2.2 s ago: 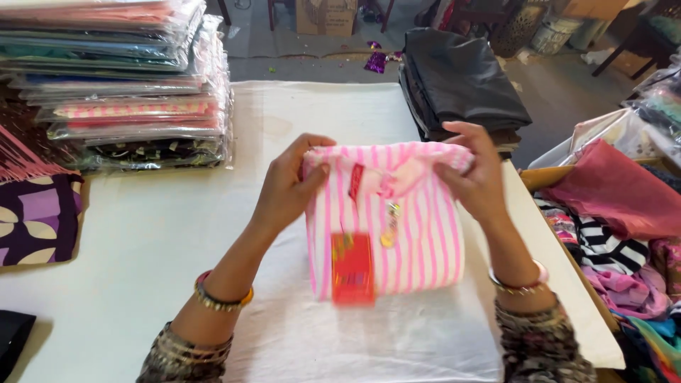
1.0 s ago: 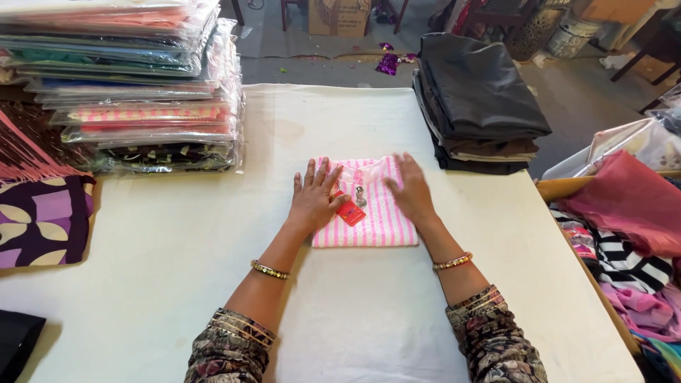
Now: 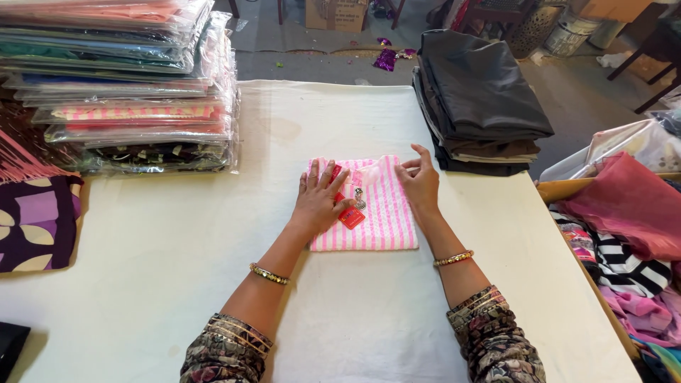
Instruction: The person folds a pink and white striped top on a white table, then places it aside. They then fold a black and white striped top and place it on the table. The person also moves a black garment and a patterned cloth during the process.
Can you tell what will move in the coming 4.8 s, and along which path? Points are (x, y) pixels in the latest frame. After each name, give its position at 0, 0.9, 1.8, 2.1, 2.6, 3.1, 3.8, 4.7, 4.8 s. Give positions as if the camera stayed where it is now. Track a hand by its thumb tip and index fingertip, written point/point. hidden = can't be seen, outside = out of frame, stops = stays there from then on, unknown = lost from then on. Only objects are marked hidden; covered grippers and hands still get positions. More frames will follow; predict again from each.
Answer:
black garment: (11, 349) (11, 349) (11, 349) (11, 349) (11, 349) (11, 349) (11, 349) (11, 349) outside
left hand: (356, 201)/(347, 169) (354, 199)/(345, 173) (348, 199)/(341, 169) (349, 198)/(341, 170) (341, 184)/(329, 156) (340, 187)/(330, 165) (320, 178)/(307, 157) (28, 332)/outside outside
right hand: (394, 168)/(411, 143) (393, 176)/(392, 157) (373, 188)/(389, 155) (372, 191)/(387, 161) (371, 192)/(387, 163) (372, 191)/(389, 161) (384, 186)/(402, 157) (414, 179)/(421, 165) (411, 178)/(418, 167)

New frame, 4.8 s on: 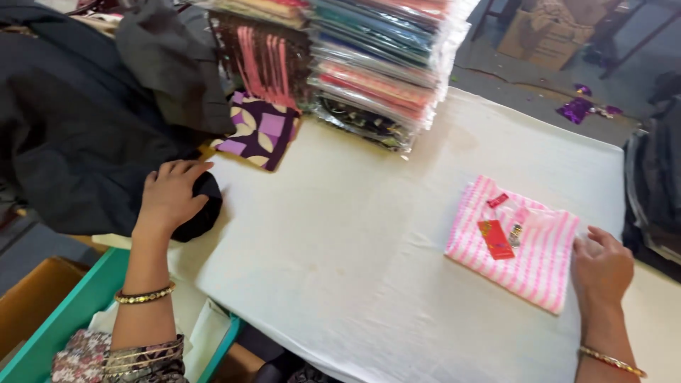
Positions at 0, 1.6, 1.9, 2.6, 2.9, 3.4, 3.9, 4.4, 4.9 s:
pink and white striped top: (513, 244) (513, 244) (513, 244) (513, 244) (513, 244) (513, 244) (517, 241) (523, 237) (558, 244)
black garment: (90, 154) (248, 208) stops
right hand: (576, 239)/(589, 232) (573, 254)/(578, 242) (570, 256)/(575, 241) (569, 257)/(575, 238) (587, 246)/(594, 232) (559, 249)/(587, 223) (557, 258)/(582, 236) (558, 257)/(571, 233) (588, 265)/(603, 228)

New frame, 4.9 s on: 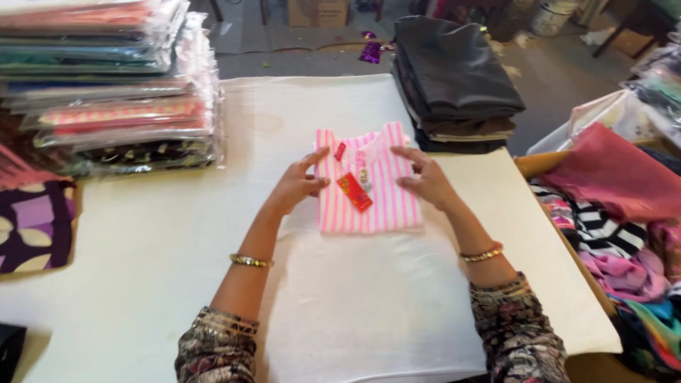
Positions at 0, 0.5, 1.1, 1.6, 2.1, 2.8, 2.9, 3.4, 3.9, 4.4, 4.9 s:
pink and white striped top: (368, 181) (496, 181) (486, 186) (243, 233) (31, 236) (25, 238) (26, 236) (32, 235) (30, 232) (36, 241) (25, 239)
black garment: (11, 349) (11, 349) (11, 349) (11, 349) (11, 349) (11, 349) (11, 349) (11, 349) (11, 349) outside outside
left hand: (331, 182)/(330, 152) (459, 188)/(450, 148) (450, 190)/(444, 155) (195, 227)/(202, 183) outside outside outside outside outside outside unknown
right hand: (399, 183)/(394, 149) (528, 184)/(528, 149) (516, 187)/(512, 165) (306, 235)/(292, 214) (89, 252)/(62, 225) (98, 239)/(87, 211) (100, 239)/(88, 212) (104, 243)/(91, 221) (102, 242)/(88, 222) (112, 246)/(98, 227) (105, 246)/(91, 229)

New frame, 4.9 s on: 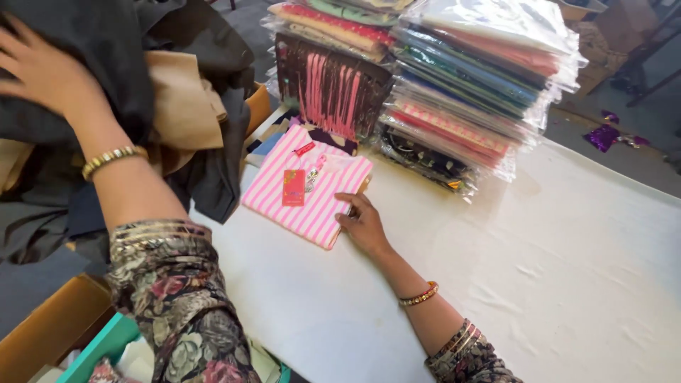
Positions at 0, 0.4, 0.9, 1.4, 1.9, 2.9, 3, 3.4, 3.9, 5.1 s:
pink and white striped top: (309, 185) (311, 184) (311, 184) (308, 187) (308, 187) (311, 184) (313, 183) (280, 180) (252, 212) (228, 216)
black garment: (106, 136) (88, 92) stops
tan garment: (183, 101) (183, 101) (181, 96) (154, 77) (166, 97) (176, 108) stops
purple patterned cloth: (332, 140) (332, 140) (332, 140) (332, 140) (332, 140) (332, 140) (332, 140) (332, 140) (332, 140) (323, 169)
right hand: (337, 217)/(335, 198) (339, 217)/(337, 197) (340, 218)/(339, 198) (339, 218)/(337, 198) (339, 220)/(337, 199) (337, 213)/(346, 185) (336, 214)/(345, 185) (309, 228)/(318, 188) (284, 259)/(285, 218) (335, 212)/(343, 186)

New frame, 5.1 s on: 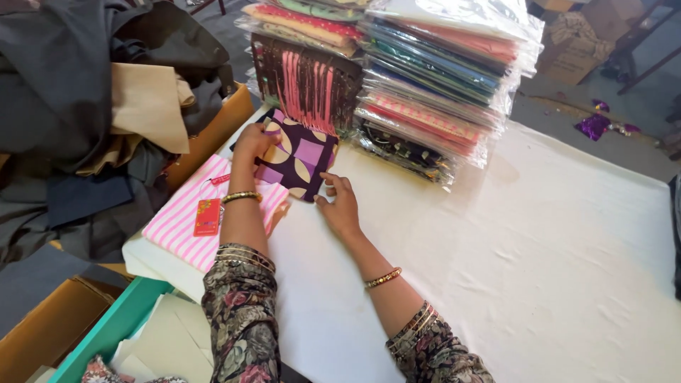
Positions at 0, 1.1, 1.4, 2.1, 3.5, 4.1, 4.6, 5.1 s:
purple patterned cloth: (298, 157) (282, 143) (287, 145) (282, 148) (265, 143) stops
left hand: (279, 139)/(269, 137) (310, 141)/(312, 127) (250, 123)/(238, 120) (261, 146)/(251, 127) (410, 256)/(416, 223) (391, 376)/(403, 332) (447, 285)/(457, 250) (462, 270)/(473, 237)
right hand: (315, 199)/(321, 174) (319, 197)/(320, 178) (319, 196)/(319, 180) (320, 199)/(321, 185) outside outside outside outside

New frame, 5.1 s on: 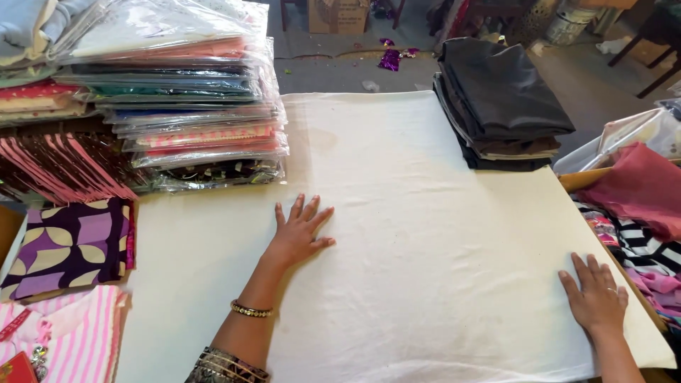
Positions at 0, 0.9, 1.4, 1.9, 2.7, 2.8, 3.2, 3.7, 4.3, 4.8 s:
black and white striped top: (644, 243) (644, 243) (644, 243) (631, 234) (546, 188) (427, 218) (370, 223) (380, 230) (380, 253) (377, 250)
left hand: (335, 242)/(331, 209) (325, 244)/(317, 211) (324, 240)/(311, 210) (329, 241)/(317, 211) (328, 230)/(315, 201) (323, 222)/(308, 193) (359, 240)/(352, 209) (360, 247)/(331, 193) (347, 249)/(347, 221) (329, 210)/(333, 212)
right hand: (559, 275)/(573, 254) (639, 266)/(655, 261) (646, 265)/(661, 274) (621, 239)/(640, 244) (447, 273)/(436, 249) (424, 298)/(405, 273) (419, 271)/(409, 245) (449, 221)/(449, 211) (444, 236)/(435, 217) (444, 233)/(440, 216)

